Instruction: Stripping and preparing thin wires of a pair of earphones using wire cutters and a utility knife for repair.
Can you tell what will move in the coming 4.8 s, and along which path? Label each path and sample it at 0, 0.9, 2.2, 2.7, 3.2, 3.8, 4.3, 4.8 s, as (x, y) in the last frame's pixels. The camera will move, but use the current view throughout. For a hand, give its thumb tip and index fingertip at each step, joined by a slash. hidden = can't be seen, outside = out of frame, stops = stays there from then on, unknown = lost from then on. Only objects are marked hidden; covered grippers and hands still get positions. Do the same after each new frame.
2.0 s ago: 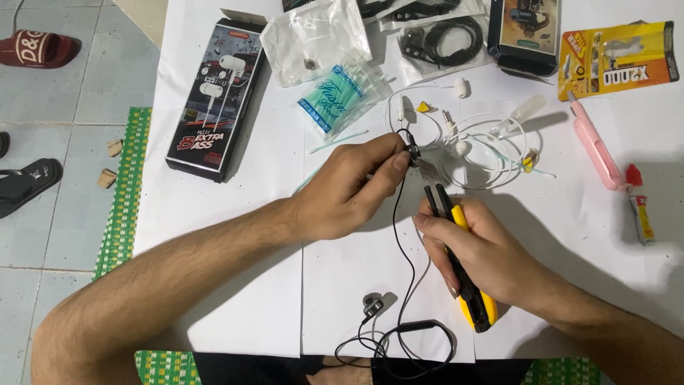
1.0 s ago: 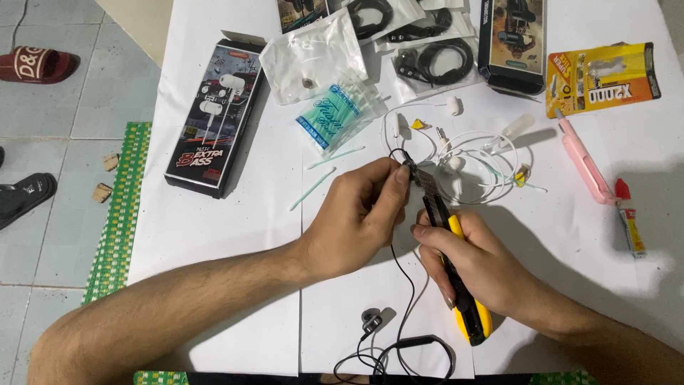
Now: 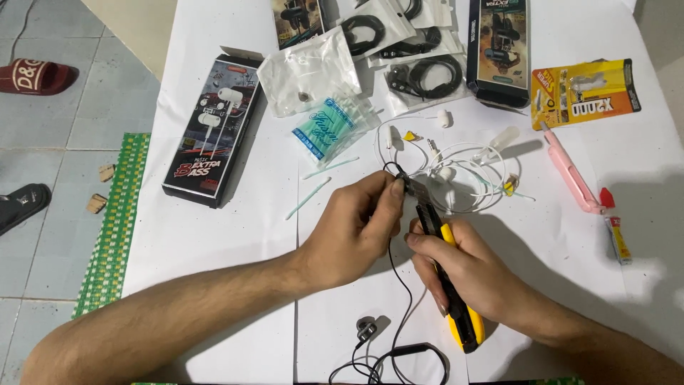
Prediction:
left hand: (403, 193)/(401, 218) (404, 197)/(399, 222) (407, 203)/(398, 227) (409, 204)/(395, 224) (410, 214)/(397, 232) (408, 205)/(397, 231) (394, 194)/(396, 225) (388, 192)/(397, 225)
right hand: (415, 240)/(416, 255) (413, 242)/(419, 264) (416, 243)/(425, 269) (421, 243)/(421, 254) (420, 245)/(432, 275) (412, 242)/(442, 285) (410, 246)/(424, 281) (413, 245)/(412, 269)

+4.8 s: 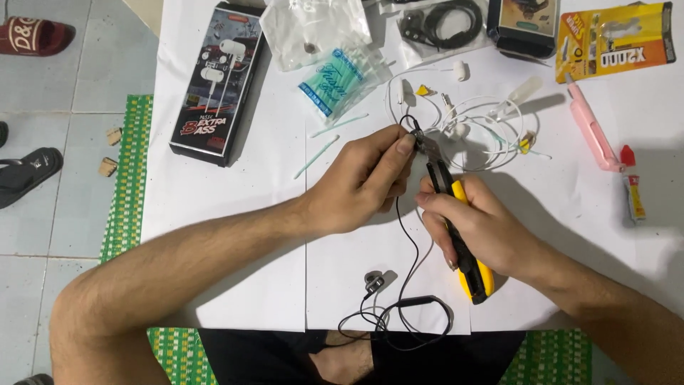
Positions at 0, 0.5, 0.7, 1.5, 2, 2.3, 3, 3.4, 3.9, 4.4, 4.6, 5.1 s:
yellow and black utility knife: (453, 221) (457, 222) (456, 224) (462, 215) (477, 186) (476, 178) (477, 174) (478, 175) (481, 176) (480, 179) stops
black wired earphones: (416, 246) (414, 246) (413, 247) (412, 250) (417, 261) (417, 258) (412, 260) (414, 258) (415, 262) (414, 264) (412, 268) (408, 269)
left hand: (400, 140)/(409, 176) (397, 143)/(406, 177) (397, 144)/(404, 177) (398, 140)/(403, 175) (408, 158)/(395, 190) (410, 156)/(395, 190) (417, 169)/(424, 188) (413, 163)/(412, 189) (415, 164)/(409, 191) (414, 169)/(414, 191) (410, 166)/(415, 192) (406, 166)/(410, 193)
right hand: (425, 198)/(425, 223) (423, 202)/(439, 225) (423, 202)/(448, 231) (431, 194)/(438, 221) (435, 181)/(429, 134) (430, 178)/(424, 145) (438, 174)/(432, 150) (431, 175)/(424, 140) (432, 172)/(430, 140) (433, 181)/(427, 151) (433, 182)/(433, 147) (434, 182)/(428, 154)

